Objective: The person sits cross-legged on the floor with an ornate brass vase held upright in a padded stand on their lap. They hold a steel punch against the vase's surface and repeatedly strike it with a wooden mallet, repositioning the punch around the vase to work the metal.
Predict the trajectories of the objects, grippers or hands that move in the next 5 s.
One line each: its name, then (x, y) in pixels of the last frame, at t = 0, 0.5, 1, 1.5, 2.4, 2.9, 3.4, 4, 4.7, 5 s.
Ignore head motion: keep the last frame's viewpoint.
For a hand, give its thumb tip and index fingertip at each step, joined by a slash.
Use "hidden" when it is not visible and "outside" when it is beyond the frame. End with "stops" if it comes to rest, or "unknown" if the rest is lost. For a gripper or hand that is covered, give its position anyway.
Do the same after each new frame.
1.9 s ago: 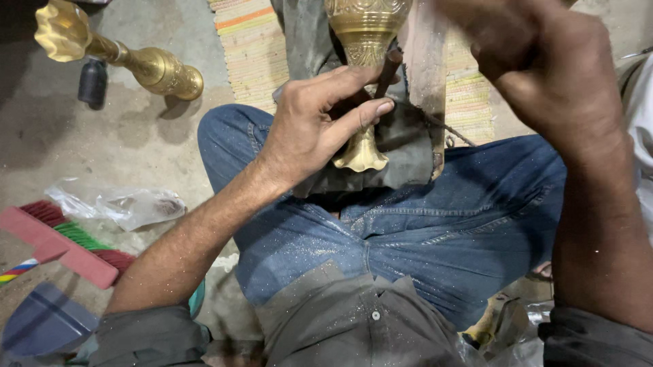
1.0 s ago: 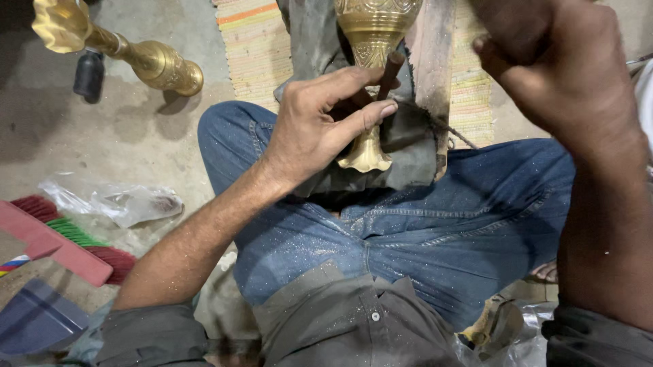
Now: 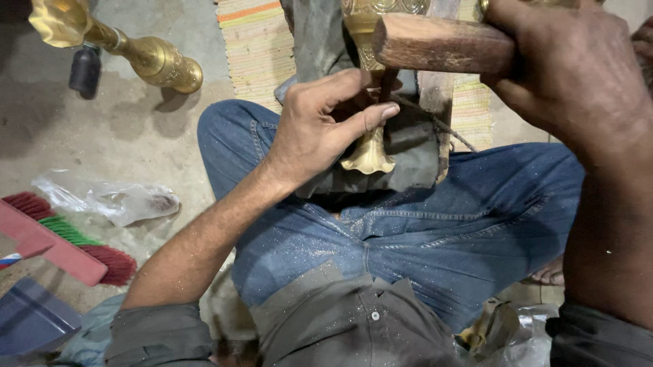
dark steel punch: (387, 85) (385, 84) (385, 80) (382, 80) (272, 77) (332, 82) (379, 88) (378, 83) (381, 86) (376, 87)
wooden mallet stick: (454, 46) (452, 39) (499, 17) (513, 19) (420, 142) (383, 160) (460, 33) (454, 32) (469, 23) (496, 29)
ornate brass vase: (368, 53) (368, 53) (368, 53) (368, 53) (377, 52) (378, 46) (393, 52) stops
left hand: (389, 115)/(383, 86) (388, 114)/(384, 83) (387, 114)/(381, 83) (386, 112)/(382, 73) (303, 94)/(298, 70) (349, 109)/(341, 75) (388, 113)/(375, 76) (386, 108)/(374, 82) (384, 109)/(378, 74) (380, 111)/(374, 78)
right hand: (484, 60)/(496, 28) (484, 59)/(499, 32) (486, 54)/(498, 26) (481, 51)/(497, 37) (401, 169)/(417, 132) (397, 187)/(407, 147) (474, 74)/(488, 36) (477, 52)/(492, 41) (471, 45)/(491, 13) (476, 56)/(494, 20)

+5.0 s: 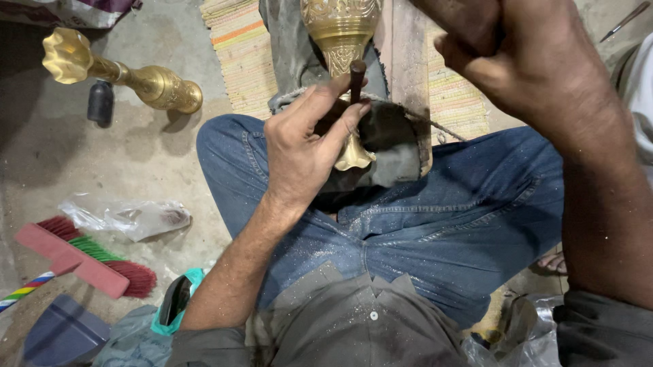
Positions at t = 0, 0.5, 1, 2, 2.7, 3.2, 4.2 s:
wooden mallet stick: (464, 18) (414, 40) (411, 37) (443, 19) (401, 45) (395, 44) (395, 45)
right hand: (450, 47)/(461, 10) (457, 52)/(474, 26) (456, 47)/(465, 29) (461, 50)/(459, 22) (455, 51)/(451, 17) (449, 52)/(453, 23) (440, 50)/(458, 32)

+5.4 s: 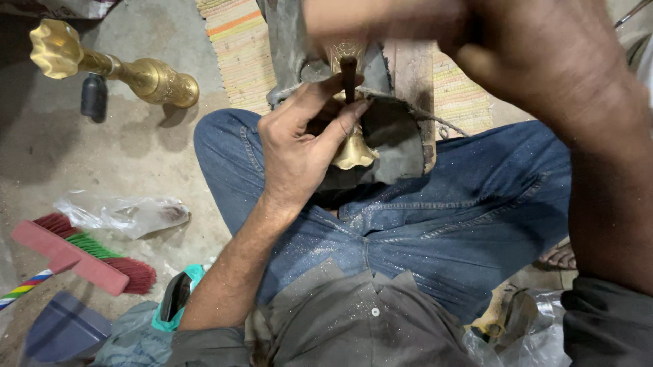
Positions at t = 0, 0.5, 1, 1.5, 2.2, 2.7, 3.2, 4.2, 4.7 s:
dark steel punch: (349, 84) (348, 83) (349, 85) (348, 85) (348, 88) (344, 83) (342, 82) (362, 87) (358, 96)
wooden mallet stick: (393, 17) (453, 11) (393, 36) (393, 31) (393, 39) (392, 22) (459, 10) (421, 27) (466, 20)
right hand: (444, 36)/(459, 9) (454, 37)/(460, 23) (453, 42)/(455, 31) (449, 34)/(455, 6) (462, 46)/(459, 33) (446, 43)/(459, 22) (447, 31)/(458, 19) (451, 39)/(446, 7) (451, 43)/(466, 34)

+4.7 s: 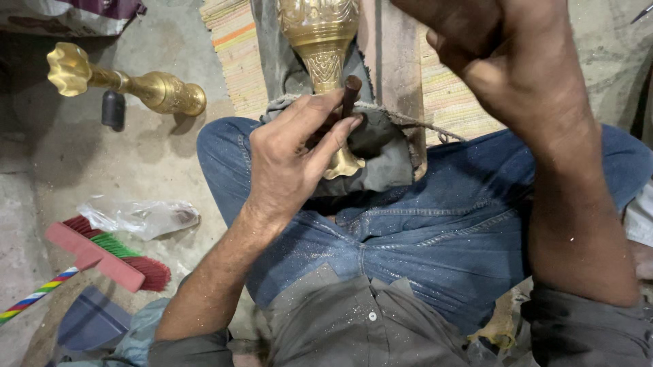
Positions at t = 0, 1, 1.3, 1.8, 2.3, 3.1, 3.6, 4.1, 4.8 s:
dark steel punch: (348, 102) (292, 68) (367, 77) (376, 71) (380, 68) (375, 70) (378, 68) (378, 70) (381, 77)
wooden mallet stick: (459, 20) (459, 21) (444, 44) (360, 189) (352, 174) (466, 38) (473, 38) (455, 48) (469, 50)
ornate brass vase: (323, 59) (323, 59) (323, 59) (320, 48) (324, 39) (320, 44) stops
left hand: (353, 125)/(342, 96) (319, 93)/(308, 64) (365, 105)/(361, 65) (373, 101)/(370, 58) (376, 99)/(374, 55) (371, 100)/(367, 63) (376, 97)/(371, 65) (377, 99)/(367, 72) (376, 105)/(370, 72)
right hand: (445, 45)/(460, 35) (445, 50)/(466, 17) (438, 77)/(467, 59) (387, 192)/(383, 158) (383, 184)/(377, 157) (439, 58)/(455, 31) (435, 62)/(460, 60) (436, 68)/(453, 49) (458, 73)/(467, 59)

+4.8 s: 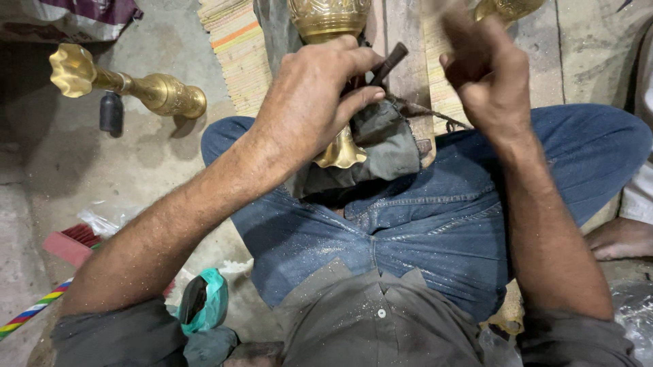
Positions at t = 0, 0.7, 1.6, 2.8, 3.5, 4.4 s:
dark steel punch: (385, 68) (381, 65) (386, 68) (402, 73) (402, 79) (405, 85)
wooden mallet stick: (464, 43) (443, 53) (473, 51) (469, 50) (464, 57) (476, 60)
left hand: (380, 96)/(373, 64) (380, 92)/(375, 62) (382, 94)/(377, 63) (396, 102)/(393, 74) (395, 104)/(396, 74) (392, 110)/(395, 80)
right hand: (455, 65)/(463, 52) (445, 70)/(463, 61) (453, 78)/(461, 67) (454, 58)/(463, 46) (457, 68)/(475, 48) (470, 67)/(481, 48)

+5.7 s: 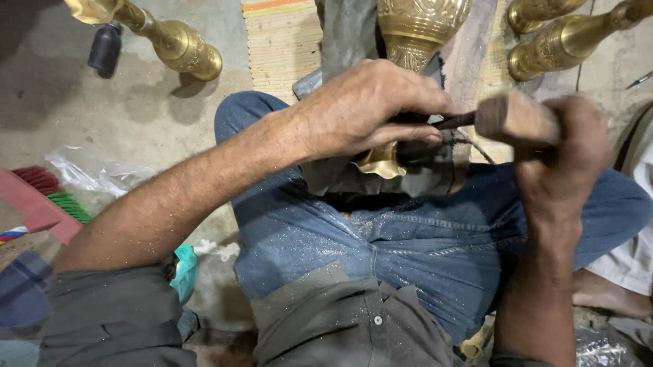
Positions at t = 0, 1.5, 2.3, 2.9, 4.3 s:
dark steel punch: (451, 122) (457, 128) (447, 135) (442, 139) (424, 144)
wooden mallet stick: (522, 122) (606, 153) (536, 151) (608, 160) (620, 150)
left hand: (439, 145)/(460, 112) (438, 151)/(466, 115) (427, 153)/(453, 127) (422, 154)/(452, 128) (399, 153)/(428, 130)
right hand: (532, 134)/(544, 134) (550, 157)/(563, 158) (542, 141)/(560, 147) (555, 140)/(569, 143) (555, 139)/(578, 150)

